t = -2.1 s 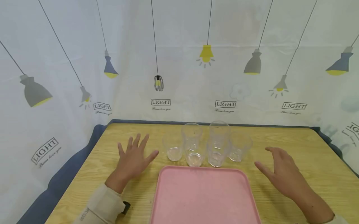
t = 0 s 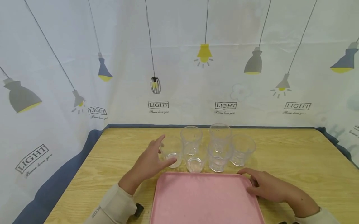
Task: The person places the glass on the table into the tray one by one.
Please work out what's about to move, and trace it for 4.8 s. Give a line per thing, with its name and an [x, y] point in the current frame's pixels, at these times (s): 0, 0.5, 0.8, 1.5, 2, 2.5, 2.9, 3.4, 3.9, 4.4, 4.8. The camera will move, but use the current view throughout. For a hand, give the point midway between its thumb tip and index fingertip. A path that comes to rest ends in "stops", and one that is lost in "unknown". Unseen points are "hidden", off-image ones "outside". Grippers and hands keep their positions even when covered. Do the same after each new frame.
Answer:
clear round glass: [172, 154] [171, 155] [170, 155] [169, 159] [174, 168] [174, 176] [174, 178] stops
left hand: [172, 145] [172, 147] [170, 147] [169, 151] [172, 161] [173, 168] [173, 170] [172, 170] [175, 156] [177, 136] [183, 132]

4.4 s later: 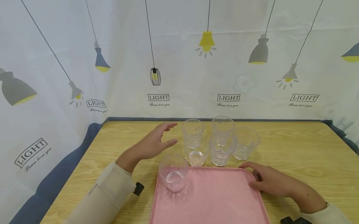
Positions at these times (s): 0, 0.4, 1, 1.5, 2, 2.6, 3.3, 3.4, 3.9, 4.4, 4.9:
left hand: [178, 131] [185, 126] [189, 125] [189, 125] [188, 125] [188, 124] [189, 123] [189, 123] [187, 124] [186, 125] [188, 127]

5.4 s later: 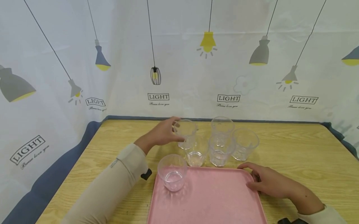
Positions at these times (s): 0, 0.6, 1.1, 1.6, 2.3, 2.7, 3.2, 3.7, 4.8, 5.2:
tall clear faceted glass: [186, 134] [178, 134] [170, 135] [161, 133] [162, 135] [163, 138] [169, 147] [170, 162] [171, 189] [172, 196]
left hand: [184, 128] [177, 128] [168, 129] [161, 128] [160, 131] [161, 136] [165, 146] [167, 160] [169, 183] [171, 190]

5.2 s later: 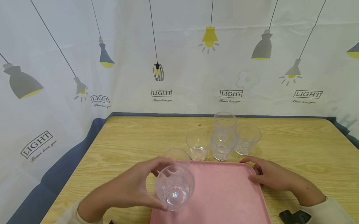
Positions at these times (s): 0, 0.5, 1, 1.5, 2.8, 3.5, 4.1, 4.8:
tall clear faceted glass: [175, 187] [174, 194] [173, 197] [172, 199] stops
left hand: [174, 182] [173, 189] [172, 192] [171, 192] [174, 168] [190, 144] [199, 137] [202, 137]

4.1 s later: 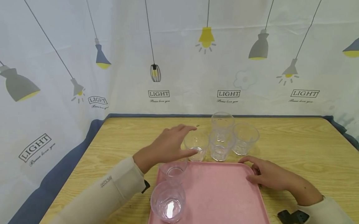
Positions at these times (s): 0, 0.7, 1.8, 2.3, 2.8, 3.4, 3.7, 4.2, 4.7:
clear round glass: [196, 147] [196, 147] [196, 146] [196, 147] [201, 152] [204, 161] [204, 165] stops
left hand: [197, 138] [200, 138] [198, 139] [198, 139] [202, 144] [205, 154] [205, 158] stops

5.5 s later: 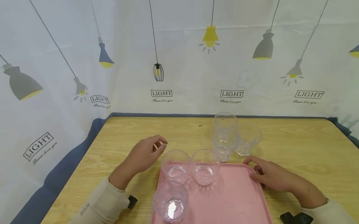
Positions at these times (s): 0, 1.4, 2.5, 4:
clear faceted glass: [247, 140] [247, 140] [247, 140] [252, 148]
left hand: [168, 144] [167, 162] stops
right hand: [241, 167] [248, 134] [246, 130] [247, 141]

